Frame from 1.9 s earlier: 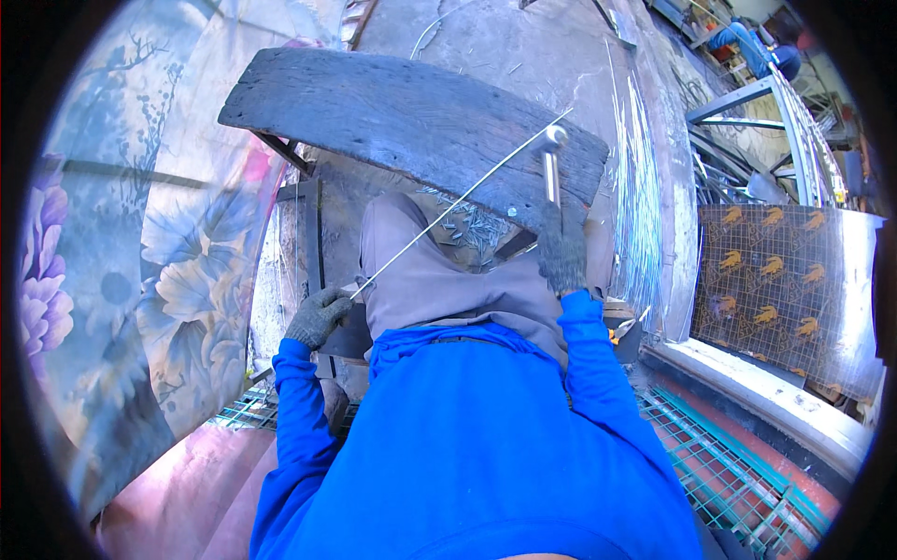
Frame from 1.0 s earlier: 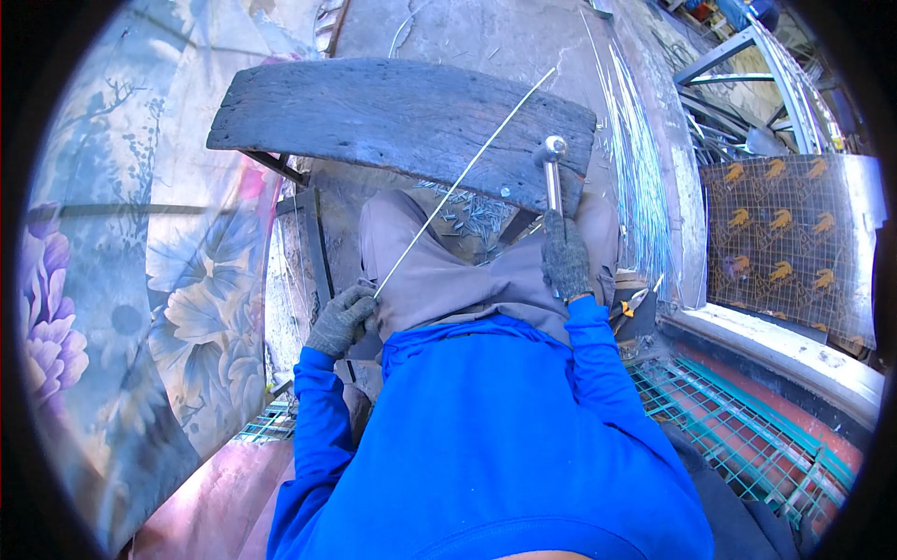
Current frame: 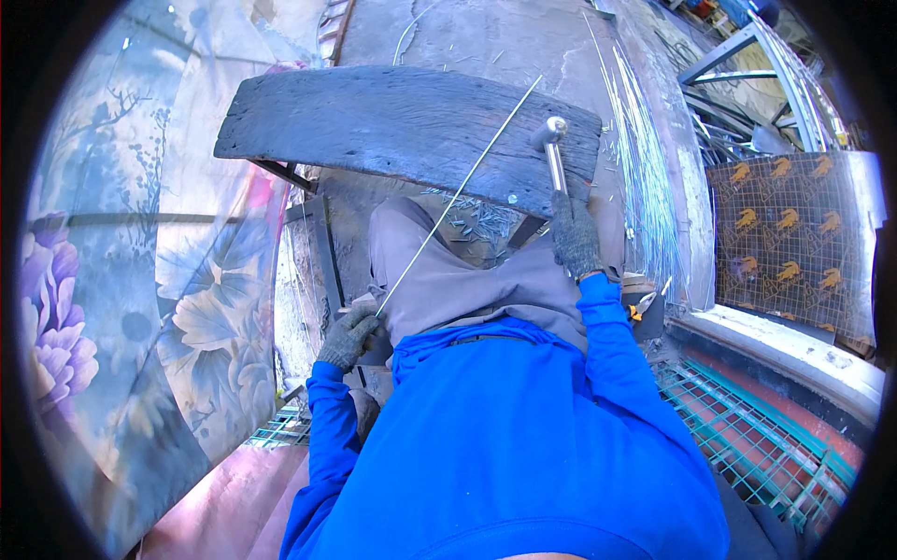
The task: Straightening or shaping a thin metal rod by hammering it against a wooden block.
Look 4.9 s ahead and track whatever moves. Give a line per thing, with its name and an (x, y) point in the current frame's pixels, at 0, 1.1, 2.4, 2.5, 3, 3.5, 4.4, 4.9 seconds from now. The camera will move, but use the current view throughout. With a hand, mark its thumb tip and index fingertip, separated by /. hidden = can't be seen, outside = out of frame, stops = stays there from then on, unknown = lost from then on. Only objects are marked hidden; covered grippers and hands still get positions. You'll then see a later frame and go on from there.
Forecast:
thin metal rod: (460, 190) (460, 197) (455, 195) (454, 195) (454, 198) (461, 198) (486, 177) (477, 202)
steel hammer: (555, 162) (555, 158) (578, 149) (581, 140) (588, 162) (577, 122) (569, 174) (567, 174)
left hand: (373, 319)/(379, 317) (365, 323)/(365, 323) (353, 312)/(350, 305) (352, 312)/(349, 306) (355, 312)/(350, 306) (356, 309)/(350, 304) (458, 248)/(457, 225) (448, 304)/(461, 283)
right hand: (558, 220)/(557, 197) (549, 209)/(555, 187) (586, 182)/(581, 206) (588, 174)/(581, 197) (585, 200)/(584, 208) (580, 160)/(582, 179) (565, 218)/(571, 217) (567, 215)/(568, 223)

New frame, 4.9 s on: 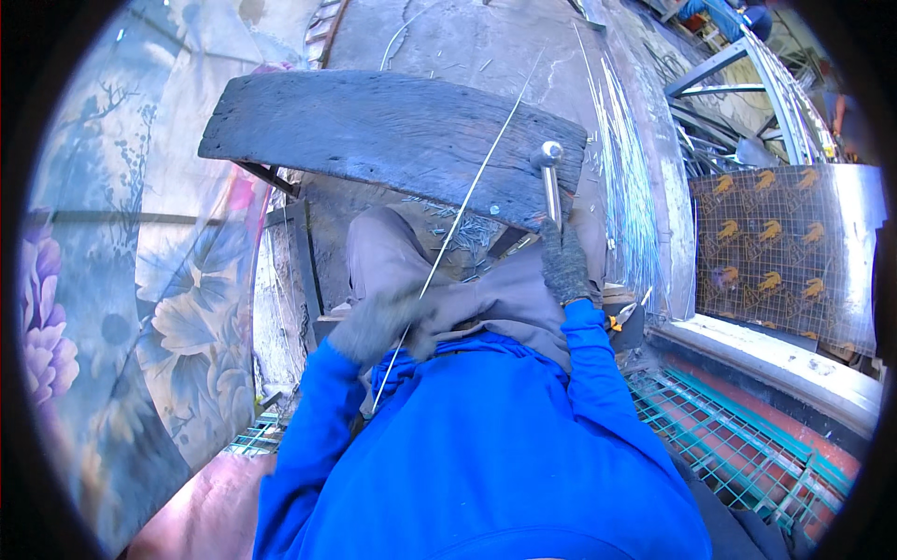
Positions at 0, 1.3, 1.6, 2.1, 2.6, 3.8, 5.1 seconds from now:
thin metal rod: (460, 213) (500, 160) (504, 141) (496, 151) (512, 119) (522, 151) (511, 161)
steel hammer: (551, 185) (548, 184) (548, 181) (519, 153) (521, 175) (545, 144) (534, 172)
left hand: (429, 315)/(442, 293) (492, 225)/(491, 225) (474, 241)/(473, 233) (476, 244)/(476, 239) (478, 240)/(474, 237) (548, 167)/(565, 185) (492, 252)/(495, 243)
right hand: (550, 226)/(551, 233) (546, 225)/(553, 226) (543, 225)/(550, 225) (525, 201)/(532, 204) (530, 228)/(535, 215) (529, 236)/(534, 213) (530, 220)/(541, 213)

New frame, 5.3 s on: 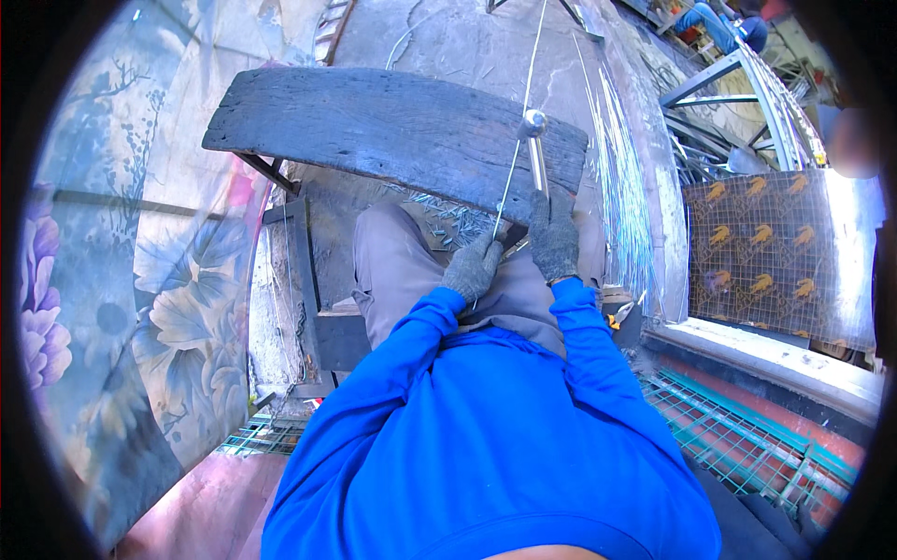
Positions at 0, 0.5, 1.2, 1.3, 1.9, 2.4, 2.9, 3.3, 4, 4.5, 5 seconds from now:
thin metal rod: (517, 151) (515, 153) (509, 142) (505, 142) (506, 143) (505, 146) (508, 127) (459, 156) (376, 72) (320, 26) (532, 5)
steel hammer: (537, 157) (536, 154) (555, 152) (548, 153) (527, 147) (521, 149) (544, 164) (557, 170) (561, 172) (555, 164) (560, 172)
left hand: (497, 245)/(499, 238) (495, 248)/(498, 238) (483, 226)/(480, 227) (480, 229)/(476, 229) (483, 228)/(479, 227) (487, 233)/(482, 231) (482, 236)/(479, 237) (429, 216)/(440, 200) unknown
right hand: (534, 202)/(542, 203) (539, 193)/(545, 187) (550, 185)/(551, 188) (547, 187)/(547, 190) (526, 193)/(531, 193) (524, 190)/(532, 193) (539, 196)/(541, 207) (555, 192)/(540, 212) (551, 193)/(541, 212) (556, 189)/(543, 208) (561, 199)/(546, 212)

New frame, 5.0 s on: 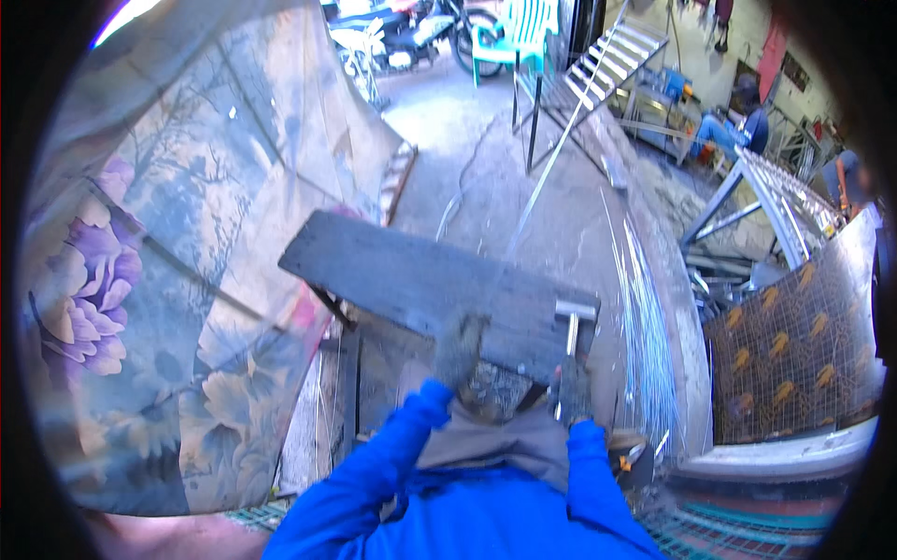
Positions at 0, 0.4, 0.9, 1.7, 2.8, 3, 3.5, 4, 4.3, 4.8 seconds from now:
thin metal rod: (540, 189) (482, 320) (507, 333) (516, 337) (505, 298) (508, 301) (515, 300) (514, 339) (526, 340) (526, 339)
left hand: (480, 326)/(483, 326) (488, 401)/(492, 394) (521, 416)/(528, 391) (533, 379)/(536, 385) (484, 403)/(486, 402) (487, 403)/(489, 404) (488, 405)/(484, 404) (512, 402)/(516, 405) (515, 392)/(527, 389) (513, 396)/(522, 396)

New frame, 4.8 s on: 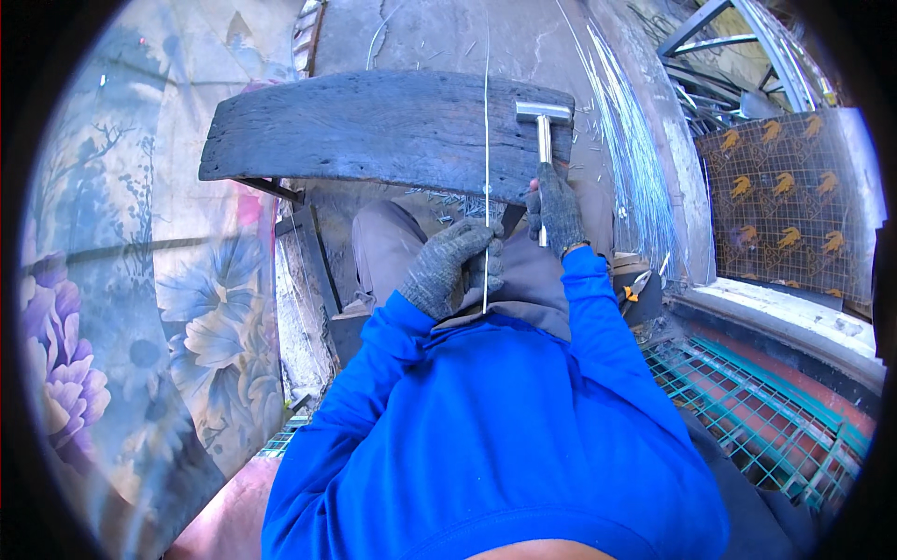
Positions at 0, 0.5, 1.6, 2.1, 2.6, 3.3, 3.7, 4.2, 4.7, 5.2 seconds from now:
thin metal rod: (486, 154) (478, 145) (474, 153) (474, 153) (470, 152) (476, 131) (483, 117) (485, 113) (488, 109) (485, 103)
steel hammer: (544, 140) (544, 138) (488, 140) (490, 130) (491, 145) (521, 170) (516, 174) (511, 186) (511, 191) (505, 173)
left hand: (483, 230)/(495, 228) (471, 265)/(472, 266) (458, 259)/(464, 260) (453, 269)/(460, 266) (452, 263)/(457, 261) (460, 238)/(464, 234) (476, 215)/(480, 218) (479, 200)/(484, 203) stops
right hand: (544, 166)/(533, 189) (547, 166)/(536, 186) (501, 179)/(518, 172) (501, 172)/(508, 168) (500, 198)/(510, 186) (529, 214)/(535, 206) (520, 224)/(528, 219) (522, 231)/(531, 233) (518, 248)/(528, 234) (530, 220)/(530, 206)

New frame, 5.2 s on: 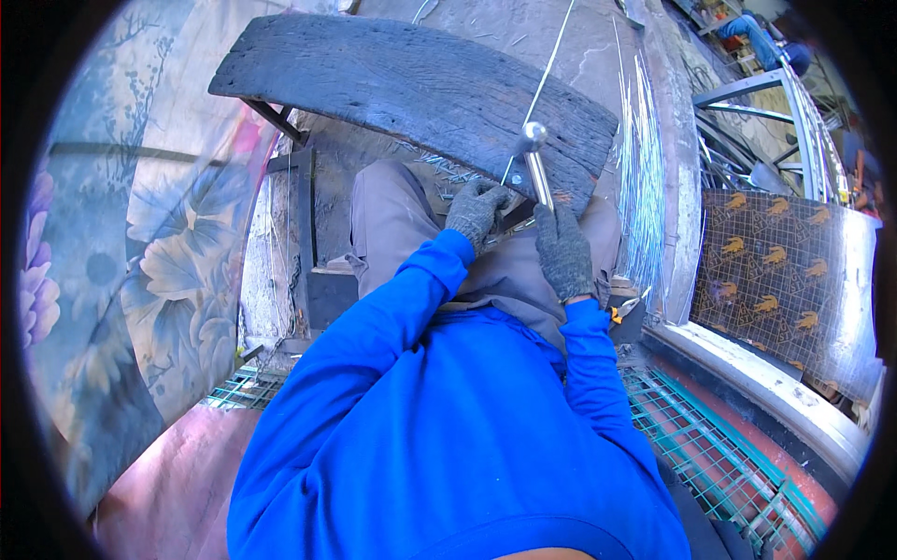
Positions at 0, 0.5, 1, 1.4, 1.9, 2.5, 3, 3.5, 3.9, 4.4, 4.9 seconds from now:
thin metal rod: (537, 97) (531, 128) (580, 128) (575, 133) (541, 132) (534, 108) (522, 114) (531, 82) (526, 115) (509, 101) (508, 90)
steel hammer: (537, 169) (556, 164) (568, 130) (565, 135) (552, 172) (529, 172) (554, 164) (531, 136) (550, 163) (541, 160) (530, 155)
left hand: (504, 192)/(504, 194) (513, 230)/(515, 233) (569, 147)/(598, 151) (566, 155)/(598, 151) (531, 184)/(553, 182) (511, 236)/(506, 239) (506, 218)/(502, 222) (506, 216)/(501, 220) (508, 243)/(508, 244) (495, 191)/(485, 189) (499, 189)/(486, 188)
right hand: (548, 222)/(551, 208) (545, 216)/(553, 201) (548, 212)/(567, 195) (548, 207)/(561, 195) (533, 212)/(543, 202) (527, 225)/(536, 214) (546, 212)/(542, 215) (526, 181)/(533, 187) (543, 210)/(546, 203) (536, 198)/(538, 197) (525, 198)/(534, 191)

